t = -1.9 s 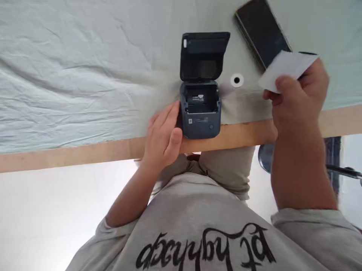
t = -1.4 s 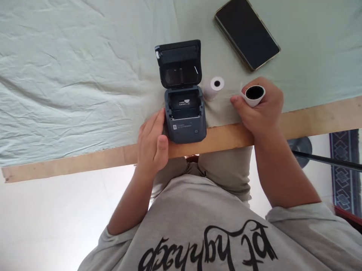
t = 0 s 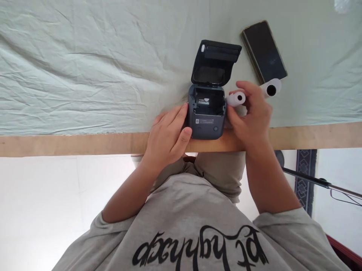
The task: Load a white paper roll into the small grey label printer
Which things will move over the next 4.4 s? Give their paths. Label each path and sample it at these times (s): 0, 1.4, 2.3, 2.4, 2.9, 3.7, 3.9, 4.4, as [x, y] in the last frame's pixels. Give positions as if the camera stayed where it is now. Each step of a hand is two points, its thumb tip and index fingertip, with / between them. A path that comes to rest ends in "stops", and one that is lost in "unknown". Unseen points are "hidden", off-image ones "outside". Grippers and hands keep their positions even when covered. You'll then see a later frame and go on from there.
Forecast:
small grey label printer: [207, 111] [207, 111] [207, 111] [207, 111] [207, 111] [208, 111] [207, 111] [206, 119]
white paper roll with narrow core: [236, 99] [240, 105] [208, 94] [207, 100] [210, 110] hidden hidden hidden
left hand: [190, 131]/[192, 105] [190, 128]/[191, 102] [190, 129]/[191, 104] [190, 129]/[191, 104] [188, 127]/[191, 105] outside/[224, 30] [246, 41]/[233, 64] [243, 76]/[222, 86]
right hand: [227, 107]/[232, 85] [232, 113]/[244, 92] [209, 100]/[207, 101] [210, 100]/[209, 104] [209, 131]/[208, 130] [213, 133]/[206, 132] [215, 133]/[208, 134] [243, 112]/[245, 120]

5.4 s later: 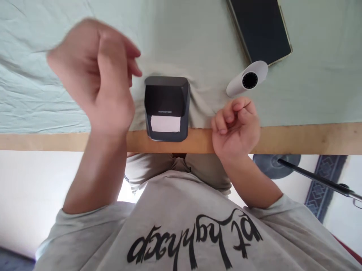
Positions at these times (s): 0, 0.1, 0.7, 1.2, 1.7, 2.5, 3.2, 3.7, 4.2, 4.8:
small grey label printer: [167, 108] [167, 108] [167, 108] [158, 110] [165, 113] [165, 113] [160, 116] [164, 117] [166, 113] [168, 113]
white paper roll with narrow core: hidden hidden hidden hidden hidden hidden [163, 113] [171, 109] [229, 98] [205, 99]
left hand: [103, 35]/[142, 60] [116, 84]/[138, 90] [140, 114]/[146, 98] [144, 123]/[150, 99] [165, 139]/[151, 100] [167, 145]/[152, 101] [157, 143]/[152, 105] [159, 141]/[151, 105] [159, 139]/[149, 104] [158, 135]/[150, 102]
right hand: [239, 108]/[231, 114] [237, 109]/[231, 115] [230, 106]/[222, 119] [206, 115]/[207, 121] [194, 116]/[193, 110] unknown

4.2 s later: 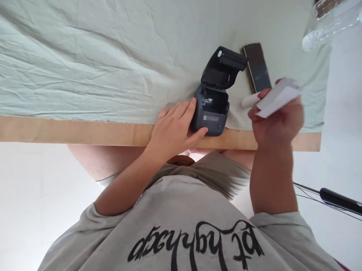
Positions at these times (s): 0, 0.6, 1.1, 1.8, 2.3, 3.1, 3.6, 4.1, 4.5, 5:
white paper roll with narrow core: [277, 99] [238, 104] stops
white paper roll with wide black core: [250, 101] [250, 101] [262, 114] [252, 112] [255, 119] [208, 150] [209, 148] [237, 126] [218, 92] [213, 108]
left hand: [206, 128]/[195, 101] [203, 126]/[195, 99] [200, 127]/[196, 98] [199, 126]/[193, 96] [201, 127]/[195, 98] [225, 162]/[220, 139] [220, 156]/[216, 139] [225, 146]/[223, 109] [210, 130]/[201, 100] [210, 127]/[201, 100]
right hand: [266, 98]/[267, 87] [229, 111]/[237, 100] [263, 111]/[274, 103] [251, 119]/[264, 103] [258, 121]/[260, 118] [220, 155]/[219, 153] [221, 151]/[220, 151] [238, 132]/[243, 137] [217, 101]/[224, 103] [217, 121]/[214, 122]

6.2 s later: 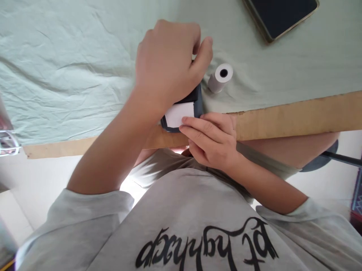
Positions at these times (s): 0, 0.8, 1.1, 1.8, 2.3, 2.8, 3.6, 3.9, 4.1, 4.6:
small grey label printer: [183, 107] [183, 112] [184, 112] [182, 103] [177, 104] stops
white paper roll with wide black core: [185, 98] [185, 98] [185, 98] [185, 98] [185, 98] [185, 98] [185, 98] [185, 98] [184, 96] [264, 57]
left hand: [207, 48]/[188, 61] [208, 54]/[196, 74] [204, 53]/[203, 48] [187, 134]/[157, 90] [184, 133]/[157, 92] [183, 130]/[157, 95] [186, 133]/[156, 95] [187, 133]/[158, 94] stops
right hand: [193, 136]/[178, 131] [182, 143]/[193, 151] [181, 143]/[194, 151] [203, 139]/[204, 142] [164, 104]/[168, 62] [161, 103]/[169, 53] [181, 97]/[182, 61] [177, 53]/[181, 30] [168, 80]/[179, 80] [235, 32]/[212, 20]

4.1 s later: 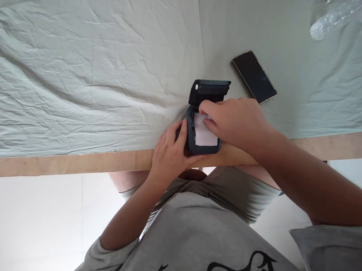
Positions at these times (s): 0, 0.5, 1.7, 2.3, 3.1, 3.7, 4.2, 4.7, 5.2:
white paper roll with narrow core: [233, 119] [233, 119] [232, 124] [234, 133] [234, 135] [233, 135] [232, 135] [231, 134] [229, 132]
white paper roll with wide black core: [205, 125] [271, 115] [261, 112] stops
left hand: [206, 154]/[187, 120] [206, 153]/[187, 120] [206, 154]/[188, 119] [198, 156]/[186, 129] [194, 153]/[188, 132] [193, 152]/[188, 130] [192, 151]/[189, 129] [193, 153]/[189, 127] [196, 152]/[188, 123]
right hand: [203, 114]/[205, 114] [263, 104]/[241, 91] [225, 128]/[228, 110] [226, 136]/[228, 121] [226, 136]/[230, 120] [226, 135]/[226, 121] [225, 136]/[225, 121] [224, 137]/[224, 123] [225, 137]/[221, 123]

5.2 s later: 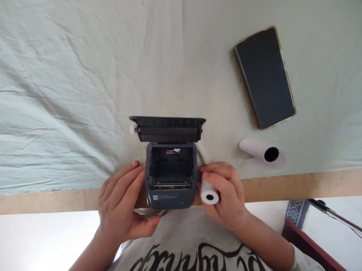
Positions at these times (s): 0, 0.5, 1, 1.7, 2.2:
white paper roll with narrow core: [209, 191] [211, 189] [210, 194] [220, 191] [215, 177]
left hand: [159, 214]/[151, 168] [162, 213]/[151, 166] [148, 219]/[148, 171] [158, 208]/[155, 173] [163, 203]/[157, 171]
right hand: [206, 184]/[199, 178] [204, 184]/[198, 176] [200, 183]/[202, 174] [207, 185]/[212, 177] [204, 180]/[208, 163]

